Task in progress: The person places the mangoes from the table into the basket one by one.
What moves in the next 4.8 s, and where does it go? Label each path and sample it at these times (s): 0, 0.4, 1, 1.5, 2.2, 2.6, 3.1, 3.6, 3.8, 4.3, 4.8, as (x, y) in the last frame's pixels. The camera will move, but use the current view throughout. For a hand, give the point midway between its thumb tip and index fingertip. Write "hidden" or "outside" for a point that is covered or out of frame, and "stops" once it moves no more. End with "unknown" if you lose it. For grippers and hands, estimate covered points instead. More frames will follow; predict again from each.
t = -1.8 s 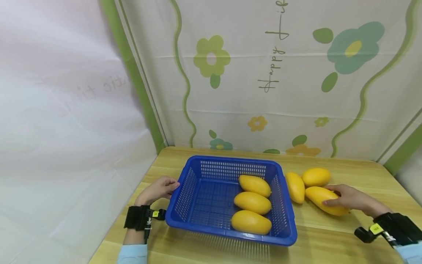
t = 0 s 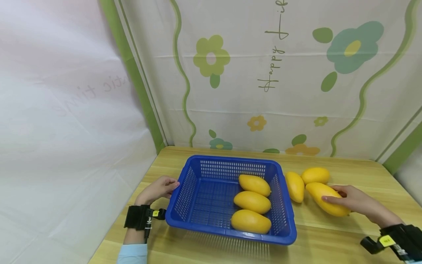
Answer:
yellow mango: (328, 199) (326, 198) (323, 196) (320, 196) (318, 196) (316, 195) (311, 195) (308, 196) (306, 196) (301, 195) (298, 193)
right hand: (329, 192) (330, 190) (326, 190) (324, 190) (321, 190) (319, 190) (313, 190) (309, 191) (308, 191) (304, 190) (298, 189)

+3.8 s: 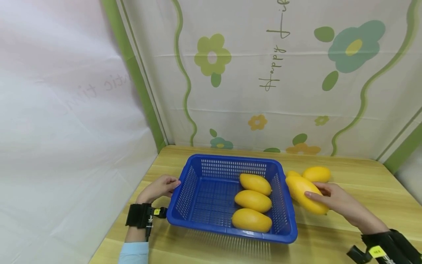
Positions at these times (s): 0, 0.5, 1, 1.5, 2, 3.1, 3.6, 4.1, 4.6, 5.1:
yellow mango: (307, 195) (302, 194) (298, 193) (297, 191) (293, 190) (282, 189) (277, 188) (275, 188) (271, 188) (265, 186)
right hand: (309, 190) (304, 189) (299, 189) (297, 187) (295, 184) (283, 184) (277, 183) (274, 183) (269, 184) (264, 182)

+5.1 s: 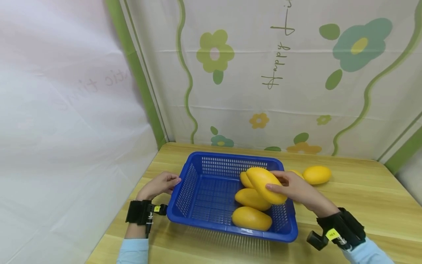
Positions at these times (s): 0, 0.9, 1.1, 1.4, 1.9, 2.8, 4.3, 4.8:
yellow mango: (266, 186) (256, 183) (252, 182) (249, 183) (243, 183) (233, 184) (215, 201) (213, 204)
right hand: (265, 182) (253, 181) (250, 181) (246, 180) (241, 181) (231, 184) (212, 200) (210, 202)

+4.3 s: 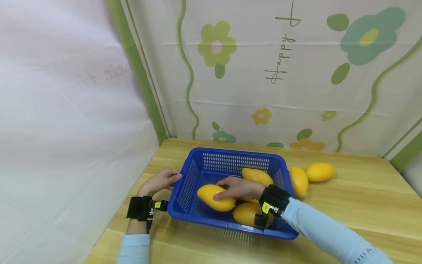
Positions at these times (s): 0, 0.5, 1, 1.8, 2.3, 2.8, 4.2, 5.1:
yellow mango: (216, 198) (214, 202) (215, 205) (211, 208) (213, 204) stops
right hand: (213, 197) (211, 199) (212, 201) (215, 202) (220, 194) (236, 183) (293, 161) (298, 176)

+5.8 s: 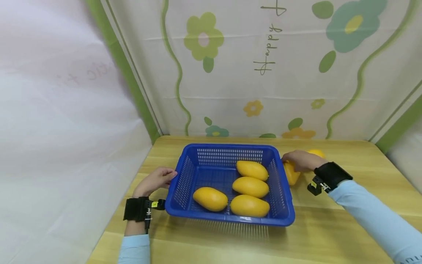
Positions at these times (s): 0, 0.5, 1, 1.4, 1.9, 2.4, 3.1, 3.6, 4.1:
yellow mango: (291, 171) (293, 172) (296, 175) (299, 178) (302, 178) (302, 178) (305, 177) stops

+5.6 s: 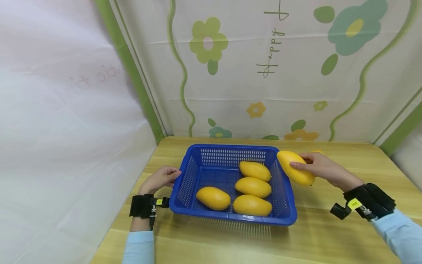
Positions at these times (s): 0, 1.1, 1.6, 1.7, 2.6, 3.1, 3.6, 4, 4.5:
yellow mango: (295, 168) (283, 166) (277, 165) (276, 164) (267, 166) (264, 169) (261, 169) (258, 169) (254, 169)
right hand: (292, 163) (279, 162) (273, 161) (272, 160) (263, 165) (260, 167) (257, 168) (255, 169) (251, 168)

